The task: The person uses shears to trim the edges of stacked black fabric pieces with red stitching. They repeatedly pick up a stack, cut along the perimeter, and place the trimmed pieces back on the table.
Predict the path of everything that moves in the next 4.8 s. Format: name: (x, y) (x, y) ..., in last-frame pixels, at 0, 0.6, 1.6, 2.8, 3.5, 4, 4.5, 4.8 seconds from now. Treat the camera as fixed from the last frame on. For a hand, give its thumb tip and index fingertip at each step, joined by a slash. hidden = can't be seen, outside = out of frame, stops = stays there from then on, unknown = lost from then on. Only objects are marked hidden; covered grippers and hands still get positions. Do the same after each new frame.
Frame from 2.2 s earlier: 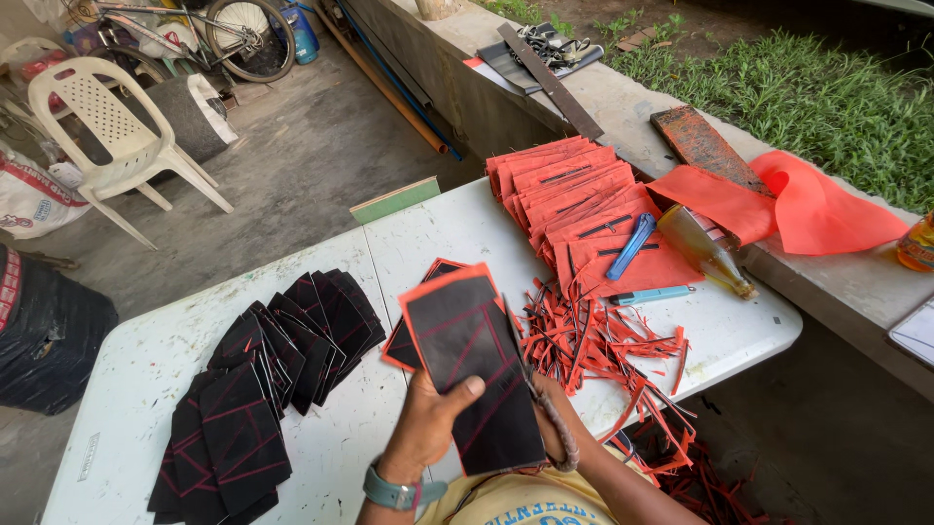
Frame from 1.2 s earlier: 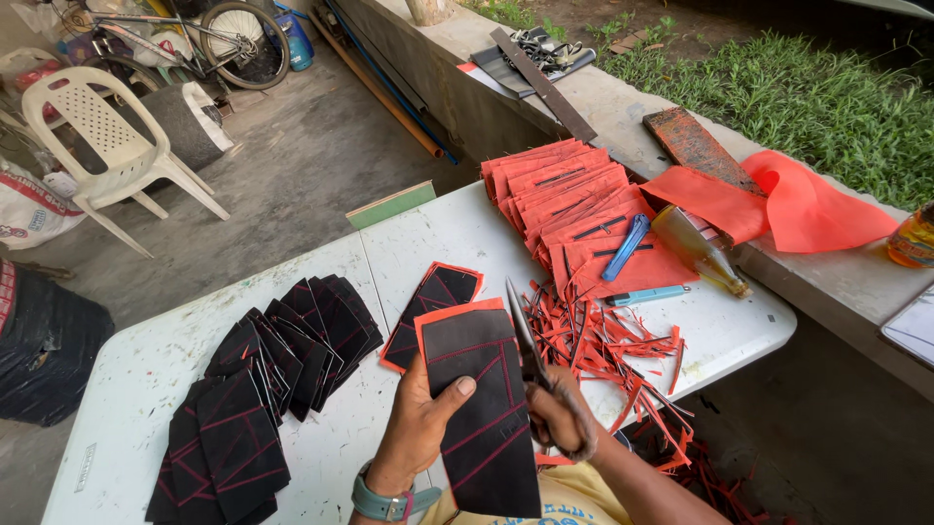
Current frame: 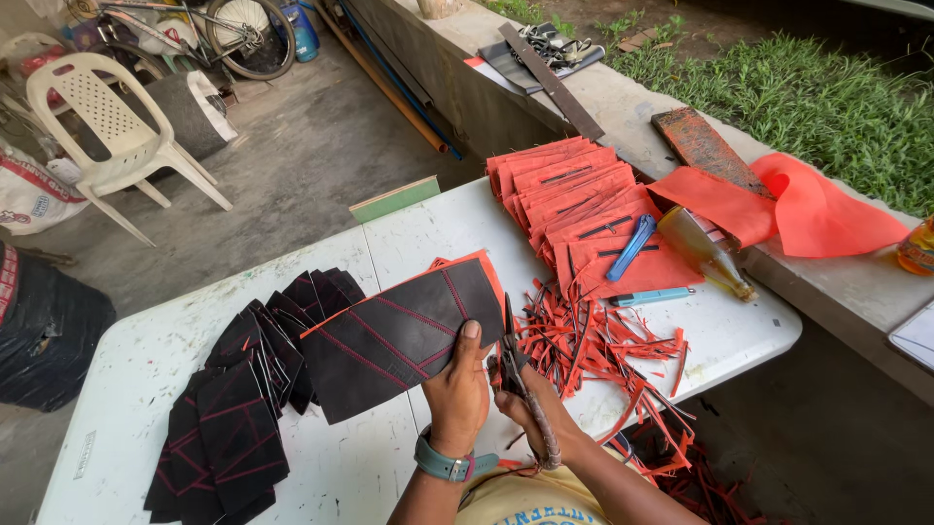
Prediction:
large metal shears with wrapped handle: (515, 372) (516, 374) (536, 367) (514, 380) (523, 395) (517, 383) stops
black fabric piece with diagonal red stitching: (403, 340) (400, 338) (438, 354) (404, 296) (416, 307) (429, 326) (439, 334) (433, 342)
left hand: (469, 329)/(458, 305) (467, 330)/(461, 307) (493, 360)/(491, 339) (435, 340)/(429, 307) (430, 343)/(426, 299) (442, 351)/(434, 316) (449, 358)/(441, 315) (427, 342)/(421, 297)
right hand: (501, 400)/(500, 385) (501, 393)/(507, 404) (519, 382)/(523, 403) (506, 415)/(505, 399) (510, 414)/(513, 422) (502, 413)/(491, 385) (507, 411)/(512, 416) (504, 415)/(501, 418)

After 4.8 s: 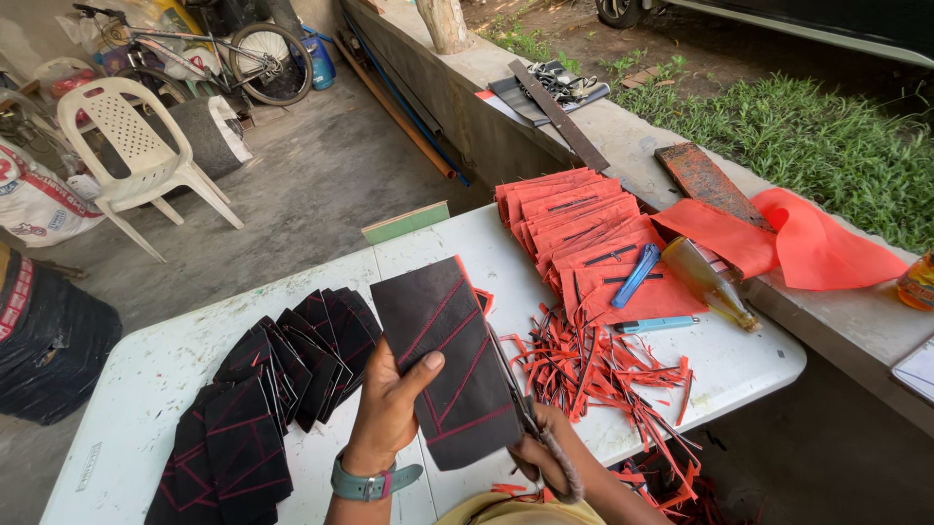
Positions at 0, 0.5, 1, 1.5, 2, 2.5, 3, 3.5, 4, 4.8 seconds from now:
large metal shears with wrapped handle: (525, 413) (528, 399) (529, 399) (527, 391) (533, 391) (566, 342) (611, 340) (578, 377) (572, 376) (582, 351)
black fabric piece with diagonal red stitching: (447, 362) (474, 397) (472, 402) (480, 418) (479, 424) (477, 437) (312, 443) (251, 469) stops
black fabric piece with zigzag red stitching: (446, 309) (446, 309) (446, 309) (446, 309) (446, 309) (446, 309) (446, 309) (432, 339) (457, 336) (468, 348)
left hand: (442, 361)/(436, 317) (467, 382)/(459, 347) (466, 386)/(456, 345) (477, 402)/(464, 356) (476, 407)/(463, 355) (475, 425)/(468, 373) (311, 456)/(297, 406) (430, 383)/(399, 350) (449, 370)/(417, 341) (467, 384)/(468, 342)
right hand: (512, 438)/(509, 442) (499, 415)/(486, 377) (501, 416)/(495, 412) (504, 411)/(495, 374) (511, 408)/(516, 417) (525, 369)/(532, 379) (569, 357)/(571, 360) (543, 395)/(551, 396) (540, 403)/(551, 406) (536, 379)/(554, 376)

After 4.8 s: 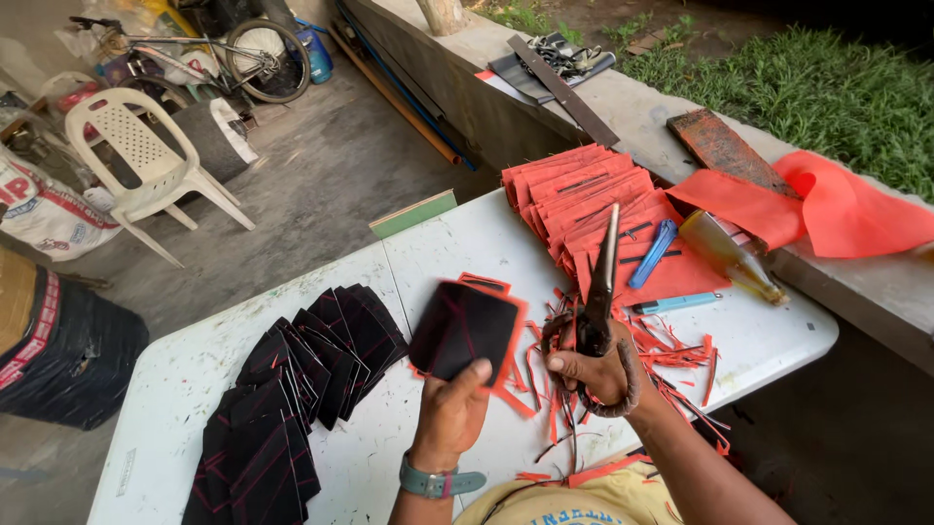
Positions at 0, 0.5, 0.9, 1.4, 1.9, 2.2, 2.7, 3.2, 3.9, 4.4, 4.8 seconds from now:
large metal shears with wrapped handle: (595, 324) (544, 323) (540, 352) (516, 355) (514, 357) (517, 352) (528, 354) (534, 362) (553, 348) (530, 386) (531, 373)
black fabric piece with zigzag red stitching: (467, 334) (422, 336) (352, 338) (406, 321) (408, 325) (419, 317) (418, 359) (427, 354) (412, 311) (399, 278) (407, 281)
left hand: (478, 366)/(477, 323) (498, 345)/(477, 321) (453, 326)/(439, 301) (473, 312)/(447, 286) (476, 317)/(451, 294) (486, 312)/(466, 292) (473, 348)/(454, 317) (477, 349)/(459, 321) (458, 336)/(450, 311) (437, 328)/(439, 300) (444, 330)/(443, 304)
right hand: (549, 356)/(568, 351) (511, 355)/(517, 372) (507, 379)/(521, 384) (499, 386)/(491, 361) (504, 380)/(512, 382) (500, 375)/(513, 394) (506, 380)/(512, 369) (512, 380)/(522, 394) (532, 365)/(549, 390) (527, 425)/(522, 409) (526, 411)/(521, 389)

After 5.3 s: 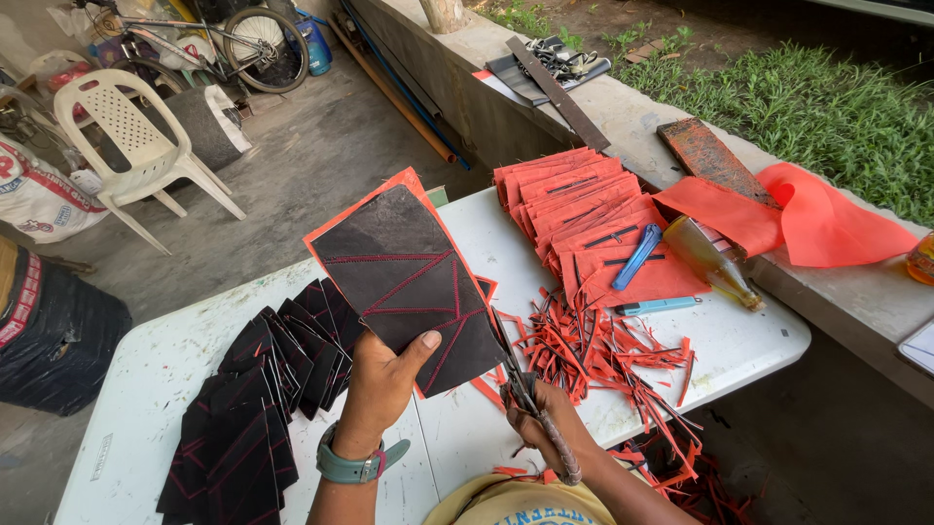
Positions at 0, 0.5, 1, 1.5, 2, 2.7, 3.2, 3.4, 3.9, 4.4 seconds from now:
large metal shears with wrapped handle: (521, 388) (516, 385) (520, 388) (523, 379) (528, 392) (536, 406) (538, 403) (533, 386) (534, 384) (541, 381)
black fabric piece with zigzag red stitching: (409, 281) (406, 282) (408, 284) (435, 309) (440, 322) (459, 354) (473, 375) (482, 390) (487, 407) (484, 412)
left hand: (436, 335)/(441, 316) (432, 333)/(435, 312) (433, 336)/(437, 312) (452, 358)/(454, 328) (451, 361)/(455, 325) (458, 359)/(456, 332) (471, 376)/(472, 351) (480, 390)/(480, 365) (487, 410)/(491, 385) (485, 409)/(489, 379)
right hand: (512, 416)/(520, 418) (510, 421)/(507, 403) (512, 414)/(516, 417) (521, 414)/(512, 402) (515, 411)/(523, 420) (518, 422)/(511, 419) (500, 414)/(504, 414) (515, 404)/(503, 378) (514, 396)/(499, 377) (529, 402)/(519, 406)

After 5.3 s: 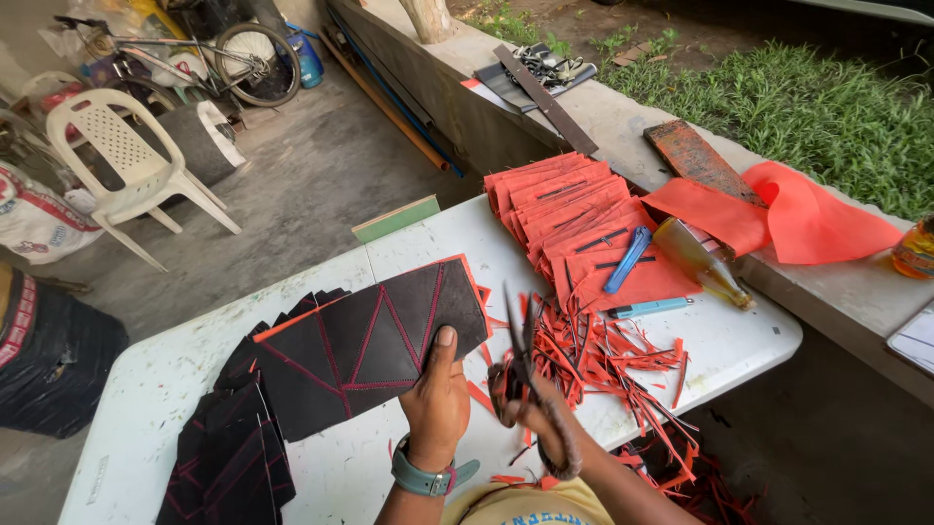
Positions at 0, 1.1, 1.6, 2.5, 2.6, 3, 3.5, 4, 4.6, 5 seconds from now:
large metal shears with wrapped handle: (522, 373) (504, 382) (510, 385) (520, 381) (525, 375) (523, 377) (531, 387) (508, 399) (505, 393) (512, 404)
black fabric piece with zigzag red stitching: (372, 347) (374, 354) (393, 370) (410, 376) (397, 370) (427, 361) (371, 286) (387, 297) (398, 300) (403, 304)
left hand: (443, 342)/(427, 320) (450, 336)/(446, 314) (461, 348)/(458, 327) (477, 373)/(471, 348) (463, 368)/(453, 338) (459, 345)/(456, 323) (420, 333)/(416, 303) (420, 349)/(421, 318) (434, 350)/(434, 322) (433, 352)/(433, 323)
right hand: (514, 402)/(499, 393) (486, 403)/(500, 419) (492, 398)/(494, 406) (502, 400)/(494, 411) (508, 392)/(510, 406) (523, 408)/(501, 398) (511, 429)/(517, 423) (498, 436)/(487, 417) (496, 434)/(493, 419) (507, 439)/(504, 438)

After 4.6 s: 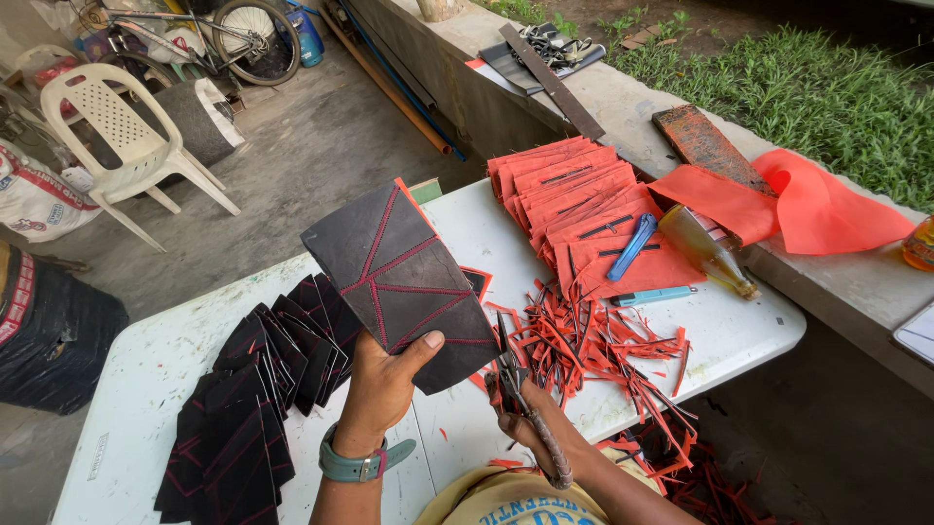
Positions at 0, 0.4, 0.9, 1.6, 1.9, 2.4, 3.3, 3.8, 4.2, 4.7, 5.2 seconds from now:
large metal shears with wrapped handle: (509, 379) (515, 391) (514, 387) (515, 394) (522, 389) (525, 402) (522, 383) (523, 375) (525, 381) (532, 381) (528, 369)
black fabric piece with zigzag red stitching: (401, 284) (406, 288) (415, 305) (418, 309) (434, 323) (443, 330) (457, 357) (468, 380) (469, 384) (476, 389) (484, 403)
left hand: (438, 336)/(439, 307) (437, 338)/(437, 308) (446, 354)/(446, 327) (448, 359)/(445, 328) (461, 371)/(459, 339) (448, 361)/(435, 309) (459, 360)/(438, 311) (468, 379)/(446, 325) (470, 383)/(451, 329) (478, 391)/(461, 336) (485, 403)/(467, 345)
right hand: (499, 420)/(497, 405) (511, 426)/(507, 424) (508, 428)/(502, 415) (510, 425)/(505, 428) (510, 418)/(508, 414) (507, 420)/(519, 441) (496, 392)/(483, 373) (500, 390)/(488, 360) (497, 393)/(480, 371) (508, 396)/(490, 372) (511, 390)/(494, 356)

